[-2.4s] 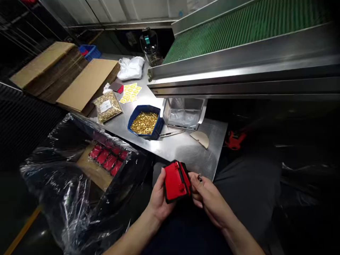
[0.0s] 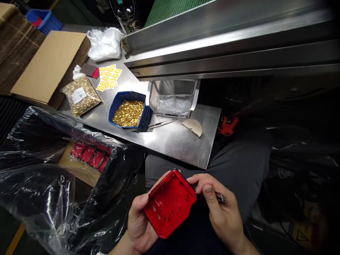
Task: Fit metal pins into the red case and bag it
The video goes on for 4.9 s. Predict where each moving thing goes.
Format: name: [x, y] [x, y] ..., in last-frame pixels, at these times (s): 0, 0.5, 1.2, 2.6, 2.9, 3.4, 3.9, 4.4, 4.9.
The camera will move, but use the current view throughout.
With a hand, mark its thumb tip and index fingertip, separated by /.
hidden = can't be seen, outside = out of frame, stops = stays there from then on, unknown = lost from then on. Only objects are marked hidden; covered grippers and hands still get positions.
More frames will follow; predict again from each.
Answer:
red plastic case with black trim: [170, 203] [171, 205] [172, 201] [182, 196] [176, 192] [166, 201] [168, 203] [171, 204] [171, 206]
metal nail clippers: [217, 197] [215, 194] [224, 202] [203, 178] [206, 185] [207, 184] [193, 177] [192, 179] [192, 181]
left hand: [149, 195]/[168, 180] [148, 195]/[169, 176] [151, 193]/[173, 175] [162, 217]/[169, 168] [184, 223]/[165, 162] [180, 239]/[153, 172] [190, 236]/[155, 175] [193, 235]/[158, 176] [196, 235]/[160, 177]
right hand: [206, 186]/[198, 196] [202, 182]/[195, 192] [214, 189]/[207, 199] [189, 173]/[181, 169] [194, 178]/[185, 176] [207, 187]/[198, 178] [197, 190]/[194, 171] [192, 188]/[188, 175] [195, 190]/[189, 177]

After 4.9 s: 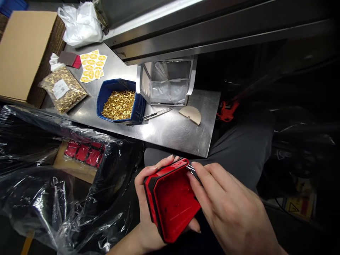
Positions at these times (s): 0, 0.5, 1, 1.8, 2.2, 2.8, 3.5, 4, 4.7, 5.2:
red plastic case with black trim: [172, 200] [173, 200] [181, 198] [198, 220] [199, 224] [198, 225] [205, 224] [192, 200] [169, 185] [167, 218]
metal nail clippers: [193, 171] [191, 169] [209, 167] [206, 208] [198, 202] [196, 202] [249, 158] [213, 176] [199, 144] [174, 167]
left hand: [201, 229]/[157, 170] [201, 230]/[158, 172] [189, 235]/[163, 172] [187, 227]/[199, 178] [191, 233]/[201, 180] [191, 232]/[201, 181] [190, 224]/[202, 180] [199, 212]/[191, 166] [154, 170]/[180, 162] [161, 174]/[192, 193]
right hand: [197, 181]/[190, 167] [197, 179]/[189, 173] [195, 173]/[195, 179] [215, 214]/[198, 199] [206, 210]/[200, 211] [204, 207]/[198, 212] [251, 160]/[242, 156] [200, 176]/[200, 176] [197, 146]/[197, 143] [177, 169]/[172, 169]

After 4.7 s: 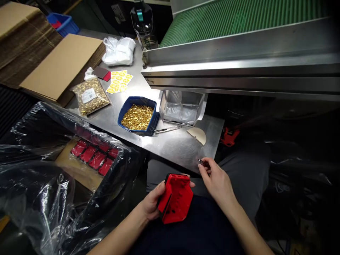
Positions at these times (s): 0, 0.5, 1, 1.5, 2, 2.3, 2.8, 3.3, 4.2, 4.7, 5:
red plastic case with black trim: [176, 198] [172, 231] [176, 217] [173, 217] [174, 224] [175, 234] [173, 243] [173, 243] [171, 238] [171, 238] [172, 234]
metal nail clippers: [203, 164] [185, 181] [208, 198] [210, 206] [211, 214] [215, 226] [215, 240] [214, 238] [207, 223] [208, 225] [213, 232]
left hand: [165, 181]/[186, 178] [169, 187]/[196, 210] [169, 192]/[179, 193] [166, 190]/[185, 212] [166, 191]/[183, 205] [166, 192]/[180, 203] [163, 198]/[179, 207] [163, 198]/[179, 206] [161, 199]/[175, 203] [160, 199]/[173, 203] [161, 196]/[174, 200]
right hand: [202, 166]/[201, 162] [186, 184]/[180, 183] [207, 206]/[204, 198] [207, 210]/[207, 206] [210, 219]/[209, 216] [214, 230]/[211, 226] [218, 245]/[210, 241] [220, 248]/[209, 237] [207, 228]/[206, 220] [207, 228]/[206, 222] [213, 227]/[212, 227]

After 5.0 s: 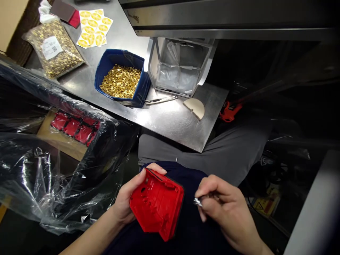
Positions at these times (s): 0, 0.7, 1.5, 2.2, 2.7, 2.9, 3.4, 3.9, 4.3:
red plastic case with black trim: [157, 203] [159, 176] [183, 162] [140, 162] [128, 176] [131, 180] [128, 179] [122, 176] [141, 157]
metal nail clippers: [200, 201] [179, 131] [176, 121] stops
orange air blow gun: [230, 112] [230, 112] [230, 112] [231, 130] [177, 189] [161, 191] [154, 186] [195, 163] [225, 146]
left hand: [148, 169]/[162, 173] [157, 168]/[160, 158] [182, 179]/[183, 145] [129, 152]/[152, 157] [118, 169]/[136, 169] [119, 173]/[136, 174] [125, 177]/[131, 169] [123, 178]/[124, 165] [127, 149]/[145, 147]
right hand: [201, 199]/[200, 199] [180, 133]/[179, 129] [203, 153]/[195, 155] [234, 125]/[223, 123] [187, 191]/[187, 194] [169, 191]/[173, 194] [159, 186]/[165, 184] unknown

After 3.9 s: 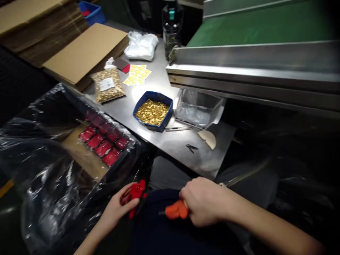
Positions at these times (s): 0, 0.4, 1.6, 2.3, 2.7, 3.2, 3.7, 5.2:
red plastic case with black trim: [137, 196] [156, 178] [173, 181] [175, 171] [175, 144] [176, 144] [176, 143] [173, 144]
orange air blow gun: [211, 192] [239, 178] [238, 146] stops
left hand: [139, 198]/[139, 184] [148, 168]/[162, 168] [169, 173]/[177, 173] [172, 161]/[180, 163] [180, 148]/[170, 130] [171, 135]/[175, 135] [177, 139]/[175, 135] [218, 172]/[210, 172]

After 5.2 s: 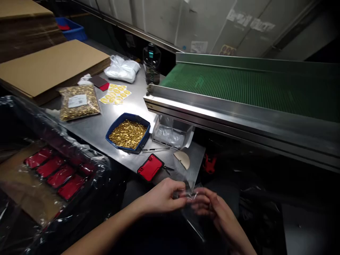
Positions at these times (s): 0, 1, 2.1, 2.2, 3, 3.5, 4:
red plastic case with black trim: [150, 168] [150, 168] [169, 178] [179, 203] [173, 214] [170, 203] [189, 194]
small clear plastic bag: [192, 209] [194, 201] [162, 213] [159, 212] [168, 202] [170, 200] [189, 191]
left hand: [189, 201]/[182, 202] [185, 193]/[184, 195] [153, 206]/[145, 221] [156, 202]/[149, 220] [163, 208]/[159, 214] [192, 236]/[190, 235] [181, 207]/[186, 203]
right hand: [206, 192]/[195, 195] [203, 215]/[214, 232] [172, 187]/[171, 182] [181, 216]/[180, 203] [179, 226]/[179, 223] [181, 227]/[178, 215] [198, 208]/[194, 195]

